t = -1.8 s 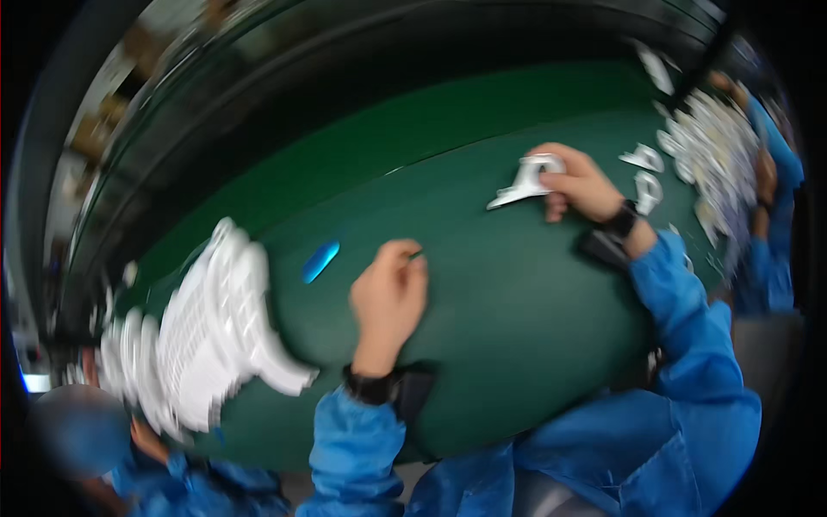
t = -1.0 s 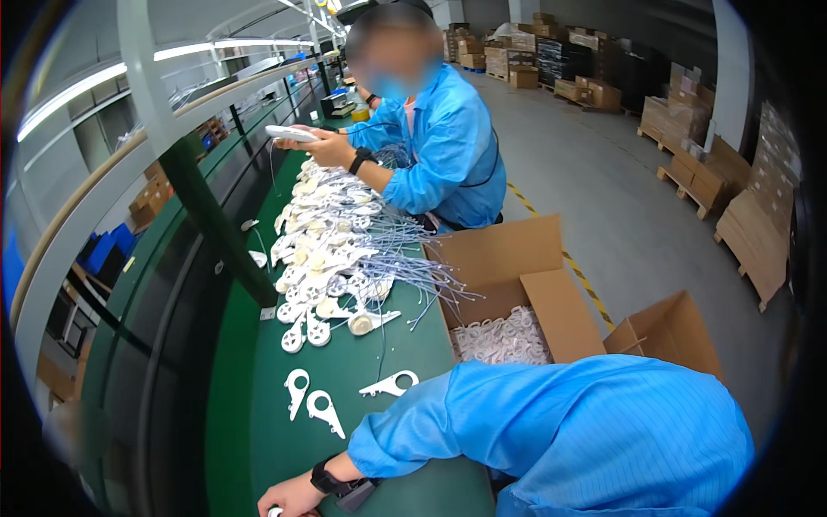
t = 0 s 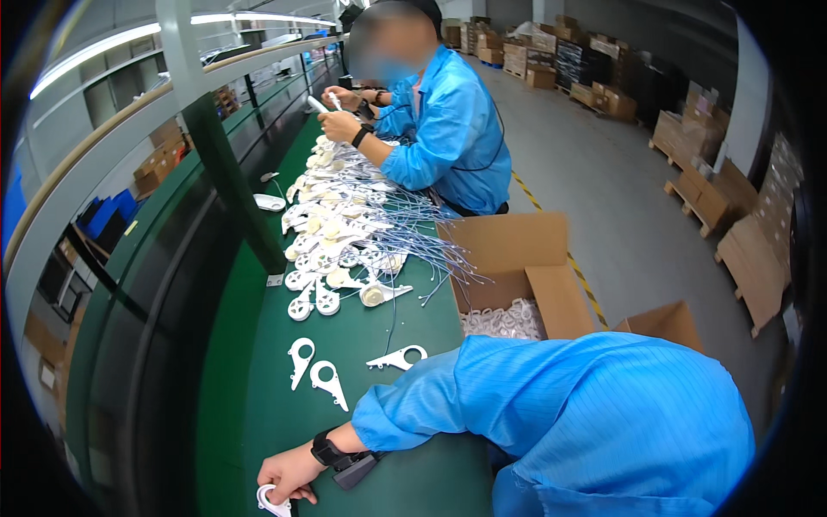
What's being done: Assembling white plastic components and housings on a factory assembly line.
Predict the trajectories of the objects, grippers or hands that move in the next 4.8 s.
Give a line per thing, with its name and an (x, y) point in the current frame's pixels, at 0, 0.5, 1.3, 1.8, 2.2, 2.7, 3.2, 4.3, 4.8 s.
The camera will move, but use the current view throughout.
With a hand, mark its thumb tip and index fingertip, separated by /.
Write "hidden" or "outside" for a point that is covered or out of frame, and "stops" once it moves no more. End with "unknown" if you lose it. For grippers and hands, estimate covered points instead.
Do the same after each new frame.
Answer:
white ring-shaped plastic bracket: (271, 501) (274, 500) (272, 503) (273, 502) (272, 498) (282, 487) (275, 485) (281, 510) (291, 492)
right hand: (275, 501)/(284, 498) (282, 503)/(287, 500) (282, 504)/(281, 500) (282, 504)/(284, 501) (277, 504)/(279, 502) (286, 481)/(256, 472) (281, 479)/(258, 478) (288, 512)/(274, 508) (291, 488)/(276, 488)

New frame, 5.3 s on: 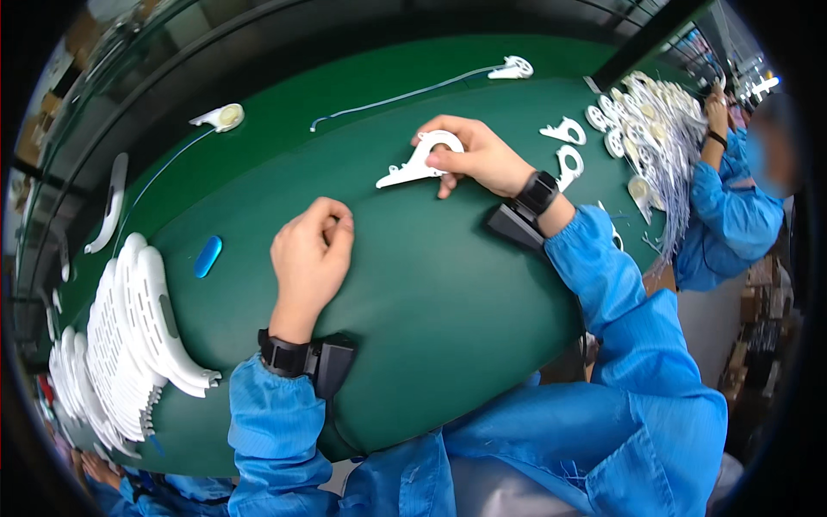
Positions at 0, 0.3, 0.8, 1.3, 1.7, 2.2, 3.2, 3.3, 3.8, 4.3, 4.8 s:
white ring-shaped plastic bracket: (421, 160) (409, 162) (404, 168) (412, 150) (398, 152) (399, 143) (314, 203) (303, 208) (314, 232) (331, 257) (337, 262)
curved white vented housing: (112, 207) (112, 207) (112, 207) (112, 207) (112, 207) (173, 131) (294, 235) (287, 231) (311, 258) (323, 267) (326, 282)
left hand: (341, 220)/(339, 221) (328, 223)/(327, 227) (325, 231)/(327, 232) (336, 225)/(334, 226) (228, 169)/(234, 160) (177, 151)/(152, 145) (269, 247)/(245, 230) (256, 237)/(234, 216) (270, 251)/(254, 215) (323, 280)/(310, 279) (337, 284)/(326, 278)
right hand: (427, 159)/(413, 145) (415, 159)/(401, 147) (413, 166)/(399, 154) (417, 148)/(416, 142) (407, 150)/(407, 156) (403, 144)/(399, 156) (329, 200)/(329, 197) (318, 208)/(319, 198) (327, 242)/(320, 227) (353, 262)/(349, 243) (359, 264)/(338, 228)

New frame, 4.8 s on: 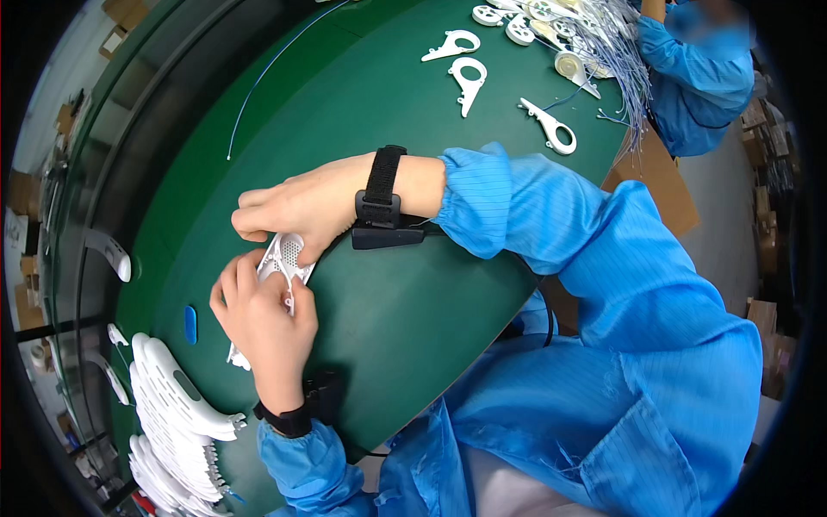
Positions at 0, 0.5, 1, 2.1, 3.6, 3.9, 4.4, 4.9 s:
white ring-shaped plastic bracket: (286, 266) (283, 268) (283, 274) (281, 292) (276, 291) (273, 283) (276, 288) (269, 276)
curved white vented housing: (274, 287) (277, 288) (274, 296) (271, 316) (266, 307) (262, 297) (266, 300) (267, 287)
left hand: (293, 284)/(281, 283) (294, 286)/(268, 280) (288, 296)/(275, 309) (276, 295)/(260, 308) (277, 305)/(254, 304) (283, 303)/(269, 324) (281, 300)/(262, 300) (276, 287)/(254, 273)
right hand: (306, 260)/(275, 237) (308, 261)/(291, 248) (303, 267)/(284, 253) (304, 274)/(285, 264) (307, 272)/(286, 259) (293, 271)/(253, 261) (301, 270)/(263, 262) (280, 277)/(288, 246)

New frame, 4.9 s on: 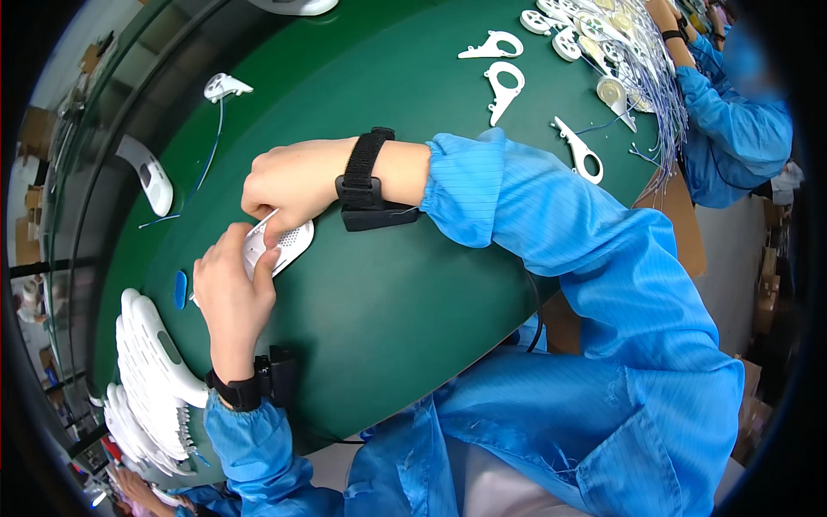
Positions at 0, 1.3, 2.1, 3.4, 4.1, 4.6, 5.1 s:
curved white vented housing: (261, 252) (155, 216) (210, 63) stops
curved white vented housing: (297, 5) (297, 5) outside (294, 13) (213, 286) (222, 301) (202, 313)
curved white housing with dark oval: (150, 176) (150, 176) (150, 176) (187, 27) (204, 242) (226, 245) (218, 247)
left hand: (270, 252)/(251, 236) (194, 284)/(185, 272) (223, 264)/(219, 262) (218, 253)/(203, 242) (206, 279)/(219, 247) (213, 279)/(226, 255) (190, 296)/(201, 270)
right hand: (275, 244)/(287, 214) (207, 198)/(213, 183) outside (301, 9)/(306, 5) (249, 224)/(234, 224) (260, 240)/(246, 247) (262, 244)/(245, 234)

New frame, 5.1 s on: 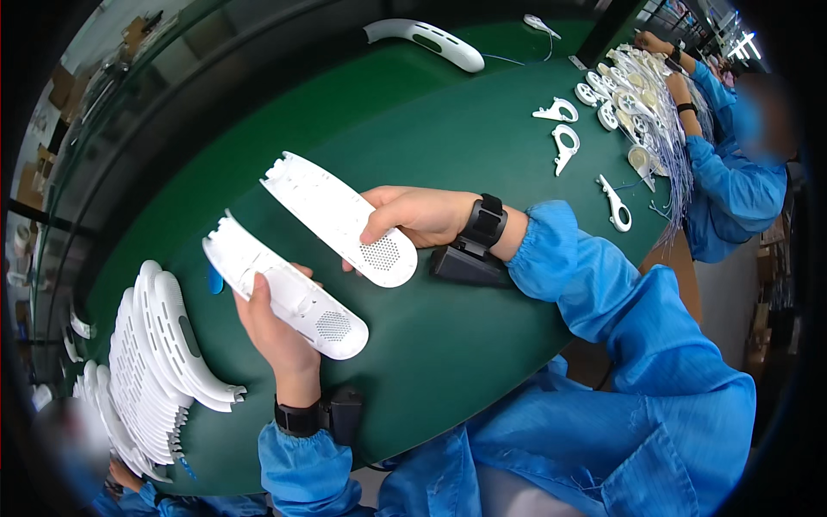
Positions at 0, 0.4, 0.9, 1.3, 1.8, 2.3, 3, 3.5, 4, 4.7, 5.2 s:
curved white vented housing: (284, 290) (235, 355) (226, 439) (189, 434) (206, 427) (213, 435) (201, 439) (369, 322) (447, 275) (372, 252) (383, 289)
curved white housing with dark oval: (336, 217) (272, 246) (153, 227) (199, 307) (192, 299) (194, 283) (191, 300) (209, 325) stops
white ring-shaped plastic bracket: (565, 147) (565, 147) (565, 147) (565, 147) (565, 147) (565, 147) (565, 147) (565, 147) (569, 152) (527, 161) (416, 273)
left hand: (250, 276)/(265, 254) (195, 344)/(209, 315) (200, 445)/(199, 403) (161, 422)/(158, 391) (178, 415)/(176, 390) (193, 420)/(181, 397) (173, 420)/(163, 403) (356, 330)/(323, 322) (384, 276)/(347, 238) (359, 277)/(370, 265) (358, 298)/(354, 291)
right hand: (359, 239)/(328, 230) (274, 260)/(258, 197) (215, 170)/(176, 234) (195, 267)/(213, 307) (214, 352)/(208, 286) (219, 360)/(209, 331) (221, 370)/(219, 359) (422, 236)/(400, 224) (559, 145)/(557, 124) (524, 152)/(510, 145) (426, 265)/(433, 263)

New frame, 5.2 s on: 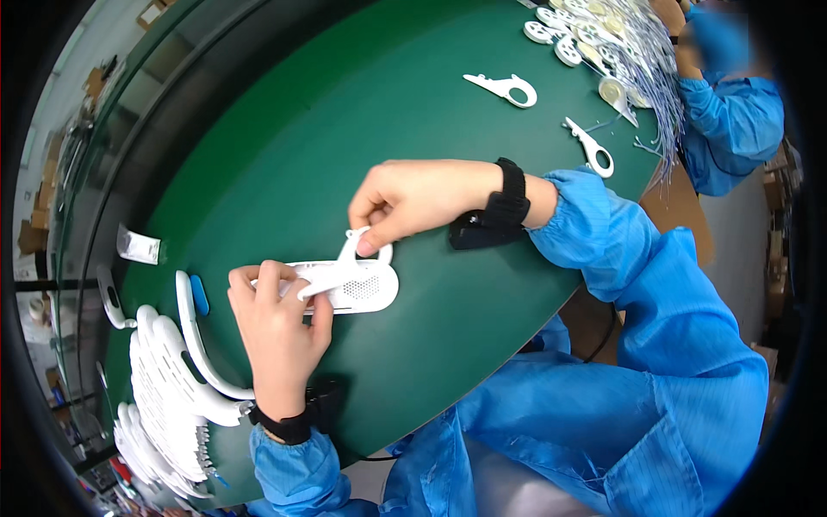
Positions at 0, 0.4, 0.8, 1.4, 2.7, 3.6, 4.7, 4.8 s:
curved white vented housing: (320, 287) (331, 280) (322, 273) (297, 270) (307, 273) outside outside outside
white ring-shaped plastic bracket: (349, 265) (356, 267) (329, 247) (314, 258) (312, 262) hidden hidden hidden
curved white vented housing: (138, 246) (138, 246) (138, 246) (138, 246) (138, 246) (138, 246) (335, 215) (335, 215)
left hand: (311, 295)/(304, 290) (289, 264)/(275, 254) (258, 274)/(250, 264) (315, 280)/(304, 293) (315, 280)/(287, 265) (293, 280)/(286, 281) (324, 237)/(310, 206) (320, 243)/(308, 211)
right hand: (361, 254)/(375, 248) (359, 264)/(374, 248) (343, 239)/(352, 226) (339, 254)/(332, 236) (319, 263)/(329, 235) (308, 26)/(334, 9) (422, 284)/(406, 249) (430, 239)/(416, 206)

